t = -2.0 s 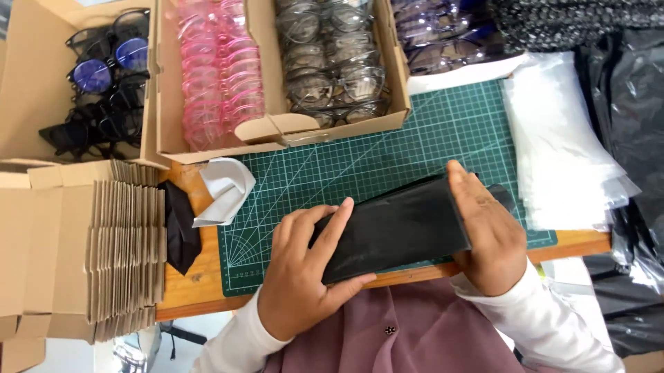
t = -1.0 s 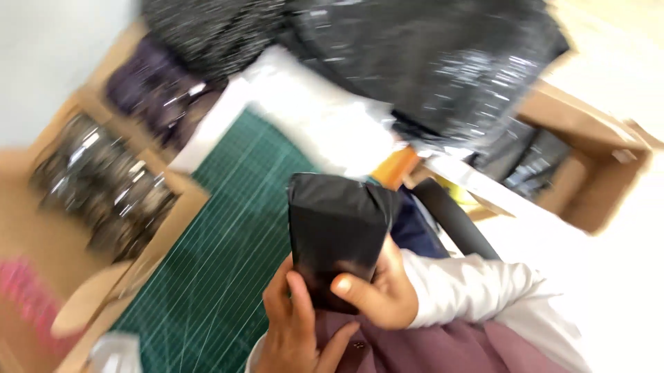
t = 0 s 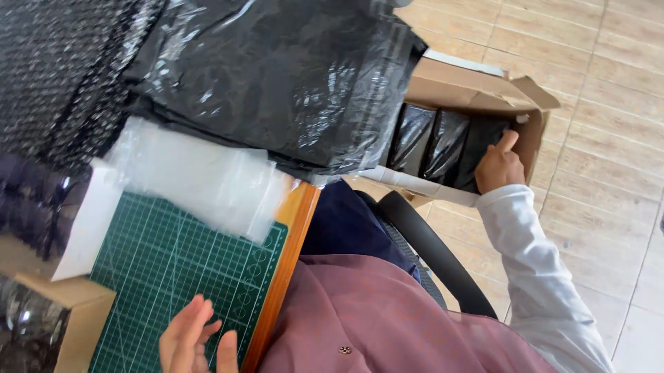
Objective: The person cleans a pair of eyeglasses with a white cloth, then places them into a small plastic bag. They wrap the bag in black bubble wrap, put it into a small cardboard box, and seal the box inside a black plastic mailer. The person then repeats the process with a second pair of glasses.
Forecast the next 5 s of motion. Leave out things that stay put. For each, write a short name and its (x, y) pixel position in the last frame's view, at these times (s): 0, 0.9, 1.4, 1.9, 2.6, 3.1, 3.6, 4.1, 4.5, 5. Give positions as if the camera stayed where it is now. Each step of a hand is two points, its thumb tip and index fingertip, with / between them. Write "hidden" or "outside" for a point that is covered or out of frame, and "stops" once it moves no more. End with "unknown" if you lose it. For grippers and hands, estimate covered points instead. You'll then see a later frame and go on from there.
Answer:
purple-tinted eyeglasses with black arms: (79, 217) (79, 217) (79, 217) (72, 220) outside outside outside outside outside outside
left hand: (231, 329)/(206, 302) outside outside outside outside outside outside outside outside outside
right hand: (492, 149)/(503, 142) (331, 299)/(315, 284) (67, 196)/(65, 203) (69, 205)/(80, 212) outside (42, 372)/(34, 371) outside outside outside outside/(150, 352)

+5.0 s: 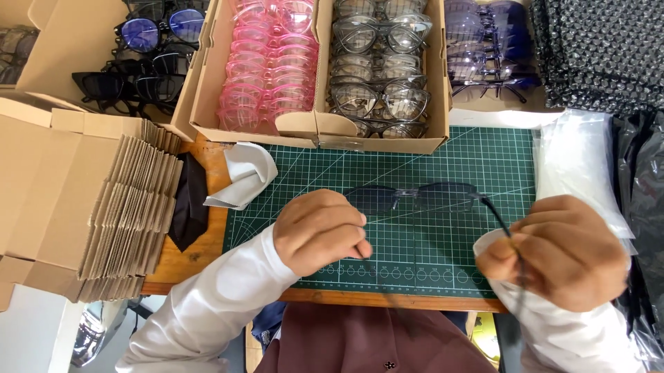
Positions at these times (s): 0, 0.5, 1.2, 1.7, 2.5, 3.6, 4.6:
purple-tinted eyeglasses with black arms: (407, 195) (409, 183) (409, 165) (405, 170) (398, 251) (390, 200) (396, 157)
left hand: (376, 243)/(358, 233) (347, 212)/(347, 216) (349, 188)/(351, 193) (339, 185)/(338, 193) (339, 168)/(350, 169) (340, 156)/(343, 150) (347, 194)/(352, 195)
right hand: (492, 236)/(513, 253) (500, 231)/(520, 234) (497, 203)/(519, 202) (497, 215)/(519, 210) (460, 174)/(439, 155) (467, 171)/(495, 148) (474, 182)/(522, 196)

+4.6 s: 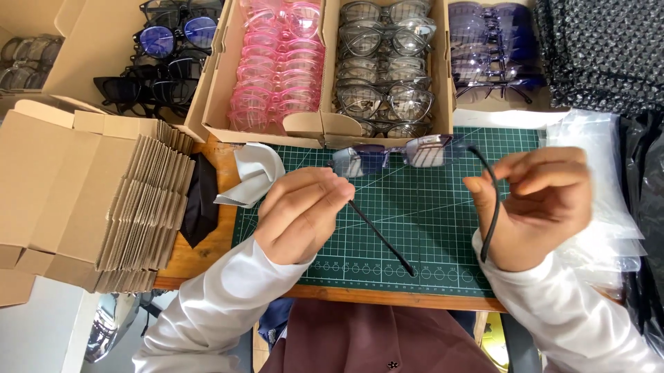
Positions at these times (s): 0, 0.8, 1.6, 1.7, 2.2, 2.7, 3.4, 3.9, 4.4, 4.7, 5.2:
purple-tinted eyeglasses with black arms: (394, 153) (432, 184) (393, 272) (414, 261) (392, 209) (407, 200) (425, 175) (427, 145) (416, 211) (427, 118) (414, 112)
left hand: (347, 188)/(351, 188) (391, 244)/(394, 218) (375, 195)/(374, 176) (353, 199)/(364, 173) (326, 157)/(346, 166) (335, 151)/(350, 148) (344, 165)/(348, 154) (345, 156)/(335, 136) (335, 157)/(340, 163) (343, 163)/(320, 138) (345, 158)/(343, 139)
right hand: (470, 178)/(518, 191) (441, 236)/(435, 229) (517, 194)/(524, 194) (511, 170)/(517, 167) (469, 180)/(446, 164) (486, 186)/(465, 170) (480, 170)/(482, 164) (480, 165)/(492, 153) (496, 176)/(510, 177) (484, 161)/(533, 145) (481, 170)/(485, 157)

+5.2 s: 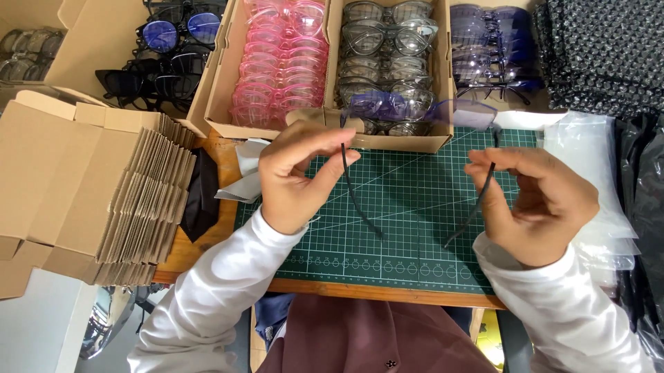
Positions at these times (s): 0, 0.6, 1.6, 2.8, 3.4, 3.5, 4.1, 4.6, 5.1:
purple-tinted eyeglasses with black arms: (420, 109) (420, 144) (413, 146) (210, 217) (307, 144) (345, 138) (401, 150) (408, 166) (418, 171)
white cleaning cloth: (246, 171) (246, 171) (246, 171) (227, 174) (355, 207) (401, 188) (457, 142) (444, 152) (455, 163)
left hand: (351, 153)/(349, 134) (355, 165)/(357, 157) (374, 189)/(347, 163) (168, 252)/(161, 256) (252, 190)/(244, 183) (288, 179)/(281, 170) (342, 182)/(348, 179) (372, 209)/(380, 218) (375, 220)/(378, 222)
right hand: (484, 167)/(489, 154) (505, 154)/(513, 152) (458, 211)/(455, 204) (270, 167)/(278, 157) (391, 152)/(409, 206) (430, 136)/(426, 175) (466, 175)/(472, 150) (441, 155)/(463, 134) (468, 156)/(476, 140)

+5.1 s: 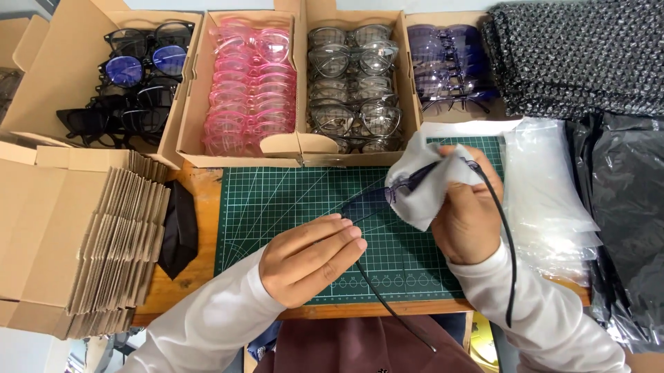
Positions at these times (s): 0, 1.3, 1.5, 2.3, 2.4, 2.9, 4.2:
right hand: (441, 169)/(446, 153) (453, 177)/(480, 135) (444, 184)/(479, 144) (457, 182)/(484, 135) (452, 191)/(479, 135) (420, 184)/(462, 132) (446, 190)/(461, 133)

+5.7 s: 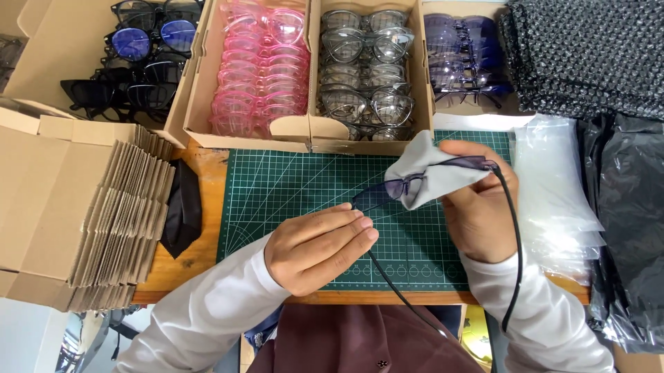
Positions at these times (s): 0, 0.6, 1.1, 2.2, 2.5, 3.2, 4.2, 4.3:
purple-tinted eyeglasses with black arms: (409, 182) (420, 175) (425, 175) (409, 171) (407, 178) (405, 171) stops
white cleaning cloth: (434, 171) (390, 195) (374, 193) (395, 193) (410, 196) (414, 198) (475, 204) (468, 188)
left hand: (358, 234)/(380, 239) (364, 241)/(381, 238) (374, 241)/(394, 244) (381, 236)/(382, 233) (380, 247)/(383, 246) (384, 251)/(383, 249) (361, 234)/(366, 235) (360, 235)/(365, 236)
right hand: (443, 168)/(450, 144) (383, 203)/(388, 162) (374, 201)/(382, 171) (393, 186)/(433, 158) (398, 196)/(458, 195) (397, 208)/(423, 214) (464, 236)/(475, 228) (448, 209)/(463, 212)

